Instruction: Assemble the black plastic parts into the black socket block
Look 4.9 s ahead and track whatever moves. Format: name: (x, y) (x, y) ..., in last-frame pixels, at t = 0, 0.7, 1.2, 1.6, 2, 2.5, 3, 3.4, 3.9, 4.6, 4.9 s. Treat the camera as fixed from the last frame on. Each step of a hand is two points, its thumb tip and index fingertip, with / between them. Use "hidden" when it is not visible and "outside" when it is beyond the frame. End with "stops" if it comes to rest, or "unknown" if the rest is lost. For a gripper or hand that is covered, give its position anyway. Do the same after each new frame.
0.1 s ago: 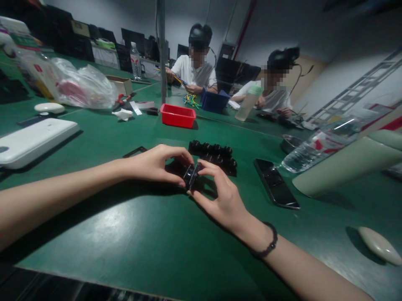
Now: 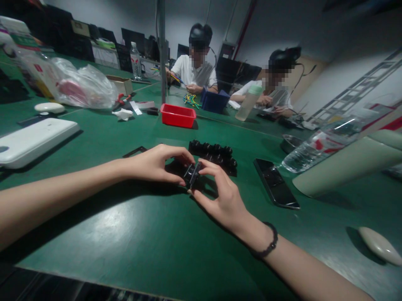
black square socket frame: (195, 176) (195, 176) (195, 178) (194, 178) (193, 179) (193, 180) (191, 182) (190, 184) (193, 188) stops
black plastic socket insert: (190, 175) (190, 175) (190, 176) (190, 177) (191, 177) (192, 179) (195, 183) (194, 186) (197, 187) hidden hidden
left hand: (184, 183)/(193, 166) (185, 179)/(195, 167) (185, 181)/(194, 168) (184, 182)/(195, 169) (185, 182)/(194, 170) (186, 183)/(194, 170) (184, 182)/(193, 170) (183, 182)/(193, 170) (186, 174)/(191, 166) (178, 168)/(185, 168) (174, 169)/(184, 170)
right hand: (195, 189)/(197, 175) (195, 189)/(196, 175) (194, 191)/(196, 177) (193, 191)/(196, 178) (192, 192)/(194, 177) (192, 192)/(195, 178) (190, 193)/(194, 179) (186, 199)/(191, 181) (186, 197)/(189, 180) (188, 194)/(188, 178) (189, 194)/(189, 178)

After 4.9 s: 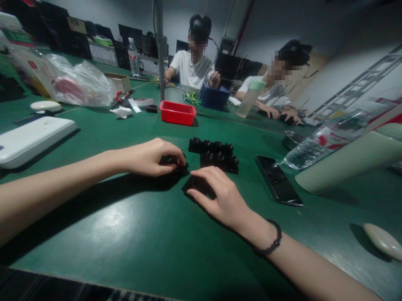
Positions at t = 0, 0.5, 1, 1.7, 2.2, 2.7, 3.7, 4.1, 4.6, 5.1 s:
black plastic socket insert: (180, 170) (180, 171) (180, 171) (187, 171) (189, 174) (191, 179) (191, 181) (192, 180) (193, 174) (193, 171)
left hand: (174, 167)/(184, 168) (173, 167)/(184, 168) (177, 165)/(184, 167) (183, 163)/(189, 165) (186, 166)/(191, 169) (188, 172)/(194, 175) (193, 177)/(198, 171) (194, 174)/(196, 166) (194, 187)/(196, 169) (194, 180)/(198, 166)
right hand: (189, 192)/(189, 176) (191, 190)/(187, 176) (191, 190)/(188, 175) (189, 191)/(190, 172) (194, 185)/(195, 171) (201, 179)/(194, 169) (199, 183)/(193, 175) (199, 182)/(196, 174) (200, 180)/(197, 172) (195, 187)/(195, 168)

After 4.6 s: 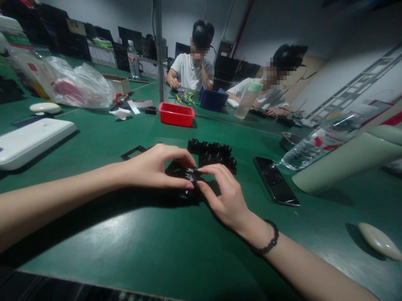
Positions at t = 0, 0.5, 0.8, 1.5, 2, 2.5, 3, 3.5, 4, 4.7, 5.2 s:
black square socket frame: (190, 191) (192, 189) (193, 189) (194, 187) (195, 187) (196, 186) (197, 185) stops
left hand: (192, 188)/(194, 170) (193, 181)/(196, 167) (192, 182)/(197, 170) (191, 183)/(196, 172) (191, 184)/(197, 175) (192, 186)/(197, 176) stops
right hand: (198, 181)/(196, 173) (194, 188)/(194, 169) (195, 189)/(193, 169) (193, 191)/(194, 165) (191, 192)/(194, 165) stops

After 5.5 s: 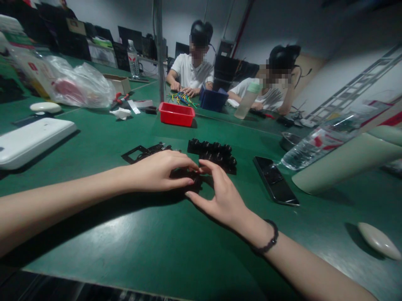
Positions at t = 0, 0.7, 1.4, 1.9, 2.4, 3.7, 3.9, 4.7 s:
black square socket frame: (195, 182) (188, 174) (186, 170) (189, 168) (192, 166) (201, 162) stops
left hand: (192, 182)/(198, 173) (190, 173)/(192, 166) (186, 167)/(187, 159) (182, 168)/(187, 166) (181, 168)/(190, 165) (182, 169)/(190, 157) (183, 171)/(190, 156) (185, 176)/(189, 162)
right hand: (189, 192)/(197, 162) (192, 189)/(194, 185) (191, 190)/(186, 178) (191, 188)/(188, 175) (192, 187)/(189, 173) (192, 186)/(191, 178) (192, 188)/(191, 183) (288, 184)/(291, 179)

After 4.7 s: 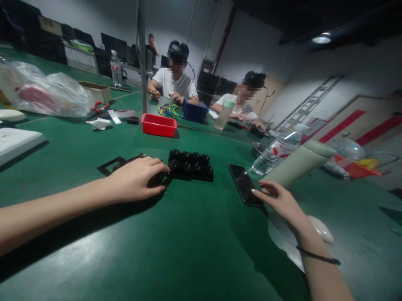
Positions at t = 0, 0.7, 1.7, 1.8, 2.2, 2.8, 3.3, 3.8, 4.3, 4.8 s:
left hand: (163, 186)/(168, 172) (165, 186)/(169, 174) (167, 177)/(172, 175) (167, 177)/(172, 176) (166, 180)/(170, 182) (166, 182)/(170, 183) (165, 182)/(170, 184) (168, 181)/(171, 184) stops
right hand: (252, 188)/(256, 183) (250, 195)/(253, 184) (175, 204)/(175, 201) (171, 197)/(170, 191) (174, 199)/(170, 194) (273, 181)/(265, 185) (292, 166)/(277, 170) (261, 162)/(255, 162) (253, 167)/(246, 166) (260, 164)/(253, 165)

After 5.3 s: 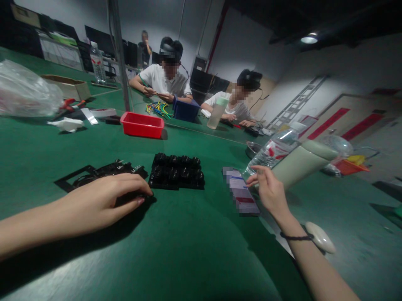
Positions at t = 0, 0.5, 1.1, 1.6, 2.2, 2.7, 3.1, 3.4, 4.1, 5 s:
black square socket frame: hidden hidden hidden hidden hidden (132, 204) (133, 209) (136, 210) (137, 210) (142, 209)
left hand: (146, 201)/(152, 199) (146, 201)/(153, 200) (147, 200)/(153, 198) (144, 189)/(150, 181) (145, 182)/(151, 177) (137, 168)/(145, 174) (90, 171)/(123, 175) (34, 193)/(100, 175) (111, 182)/(121, 171) (111, 197)/(134, 174)
right hand: (259, 168)/(250, 169) (259, 169)/(251, 169) (253, 171)/(245, 174) (151, 222)/(149, 202) (142, 233)/(134, 205) (140, 237)/(135, 211) (145, 229)/(137, 210) (145, 229)/(140, 212) (145, 229)/(139, 211) (146, 228)/(146, 215)

